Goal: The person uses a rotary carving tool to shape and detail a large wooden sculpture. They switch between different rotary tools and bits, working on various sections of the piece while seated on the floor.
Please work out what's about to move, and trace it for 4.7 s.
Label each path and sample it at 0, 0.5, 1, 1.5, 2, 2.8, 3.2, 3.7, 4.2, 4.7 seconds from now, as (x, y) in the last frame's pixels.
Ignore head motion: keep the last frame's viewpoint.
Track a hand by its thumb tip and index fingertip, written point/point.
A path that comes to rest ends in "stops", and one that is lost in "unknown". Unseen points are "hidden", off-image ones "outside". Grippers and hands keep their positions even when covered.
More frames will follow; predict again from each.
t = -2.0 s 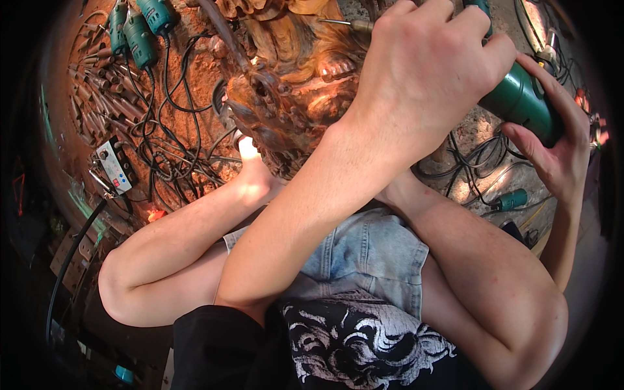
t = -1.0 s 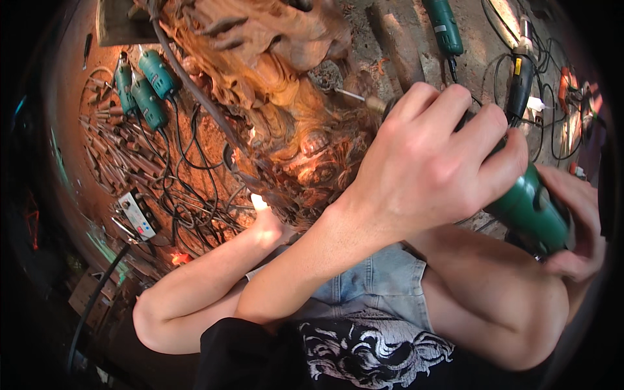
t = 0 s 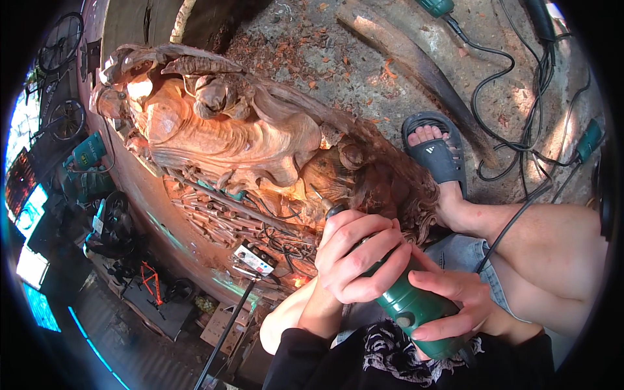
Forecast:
dark green rotary carving tool: (397, 289) (397, 285) (408, 286) (428, 278) (428, 290) (424, 294) (404, 302) (393, 283) (396, 284) (395, 288)
left hand: (401, 253)/(411, 248) (398, 254)/(406, 244) (408, 250)/(413, 243) (426, 243)/(418, 243) (427, 251)/(419, 245) (423, 248)/(417, 247) (415, 257)/(417, 259) (397, 250)/(406, 246) stops
right hand: (413, 340)/(413, 337) (411, 335)/(414, 330) (418, 328)/(421, 333) (432, 324)/(451, 330) (443, 335)/(434, 296) (454, 339)/(428, 323) (413, 342)/(409, 349) (408, 336)/(408, 332) (407, 340)/(408, 336) (408, 339)/(407, 339)

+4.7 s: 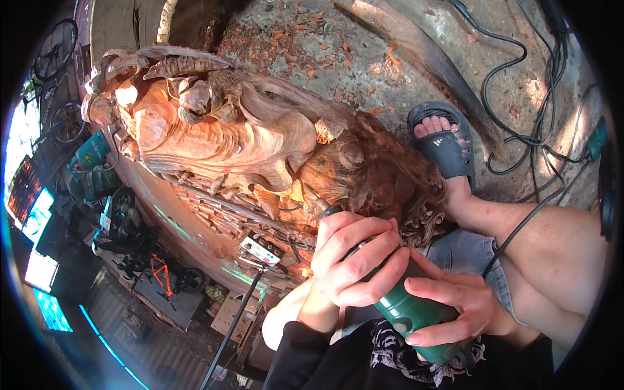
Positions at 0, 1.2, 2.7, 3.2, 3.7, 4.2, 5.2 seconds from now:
right hand: (408, 341)/(406, 345) (401, 350)/(398, 351) (394, 342)/(390, 349) (398, 335)/(393, 345) (396, 336)/(393, 345) (389, 335)/(391, 346) (382, 345)/(392, 347)

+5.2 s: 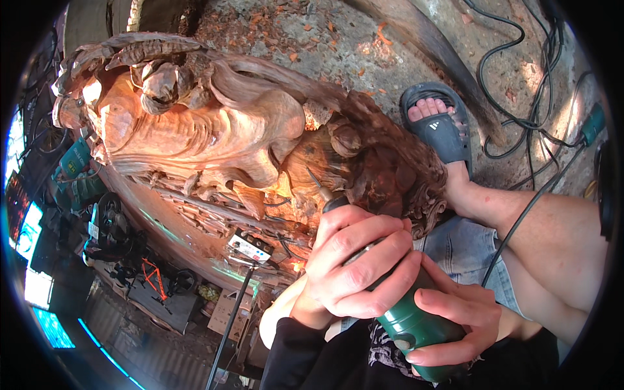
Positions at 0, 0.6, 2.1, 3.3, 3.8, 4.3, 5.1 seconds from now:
dark green rotary carving tool: (403, 304) (415, 307) (541, 325) (547, 176) (495, 157) (490, 151) (495, 160)
left hand: (404, 243)/(416, 257) (412, 261)/(422, 260) (538, 321)/(544, 320) (505, 151)/(506, 156) (457, 113)/(449, 112) (441, 111)/(434, 109) (452, 117)/(446, 109)
right hand: (389, 349)/(402, 353) (392, 347)/(409, 356) (544, 322)/(596, 247) unknown

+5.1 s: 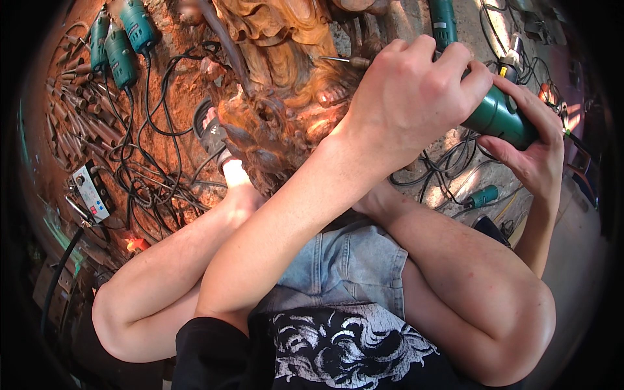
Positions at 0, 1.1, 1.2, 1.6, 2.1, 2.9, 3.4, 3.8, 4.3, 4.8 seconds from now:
dark green rotary carving tool: (485, 105) (482, 90) (478, 68) (448, 13) (467, 20) stops
teal rotary tool with blue label: (121, 57) (121, 57) (121, 57) (121, 57) (121, 57) (121, 57) (121, 57) (123, 52) (78, 85) hidden
left hand: (454, 86)/(460, 75) (474, 143)/(494, 131) (441, 152)/(468, 139) (397, 158)/(414, 146) (341, 166)/(352, 132) (191, 156)/(185, 139) (138, 181)/(141, 174) (143, 61)/(123, 70) (77, 98)/(111, 63) unknown
right hand: (477, 144)/(490, 76) (461, 113)/(464, 91) (459, 77)/(466, 65) (432, 16)/(447, 21) (394, 122)/(396, 103) (381, 146)/(374, 124) (394, 138)/(387, 122) (393, 142)/(387, 126) (407, 130)/(402, 112) unknown

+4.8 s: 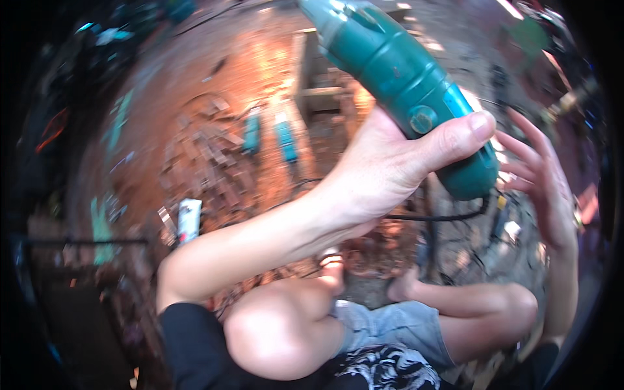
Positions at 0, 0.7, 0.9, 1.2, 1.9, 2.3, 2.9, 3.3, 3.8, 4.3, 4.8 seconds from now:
teal rotary tool with blue label: (405, 88) (451, 308) (448, 296) (435, 275) (436, 250) (429, 256) (431, 265) (434, 261) (434, 271) (435, 277) (436, 281)
left hand: (491, 122)/(471, 109) (446, 292)/(462, 283) (439, 283)/(457, 274) (426, 268)/(439, 259) (422, 255)/(433, 241) (424, 254)/(433, 240) (425, 257)/(435, 243) (427, 255)/(436, 241) (429, 258)/(438, 243) stops
right hand: (506, 191)/(502, 143) (448, 368)/(459, 310) (440, 363)/(450, 307) (424, 337)/(434, 297) (420, 295)/(431, 273) (437, 280)/(436, 267) (416, 307)/(439, 277) (434, 279)/(438, 248) (430, 293)/(456, 256) stops

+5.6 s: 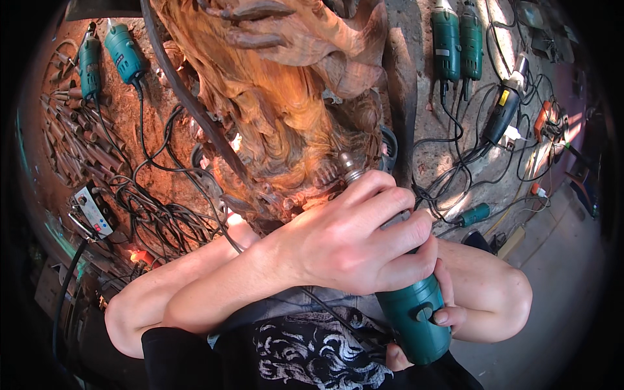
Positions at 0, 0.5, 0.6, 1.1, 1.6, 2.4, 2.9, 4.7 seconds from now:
teal rotary tool with blue label: (408, 288) (410, 307) (404, 312) (66, 184) (114, 79) (112, 63) stops
teal rotary carving tool: (90, 64) (90, 64) (90, 64) (90, 64) (90, 64) (89, 60) hidden (543, 318)
left hand: (402, 258)/(412, 242) (417, 292)/(424, 287) (413, 299)/(420, 297) (102, 118)/(102, 118) (128, 57)/(130, 57) (105, 61)/(97, 72) unknown
right hand: (381, 326)/(431, 281) (371, 325)/(412, 285) (368, 333)/(403, 301) (388, 350)/(385, 336) (363, 278)/(360, 254) (357, 268)/(352, 243) (387, 312)/(391, 281) (531, 345)/(558, 289)

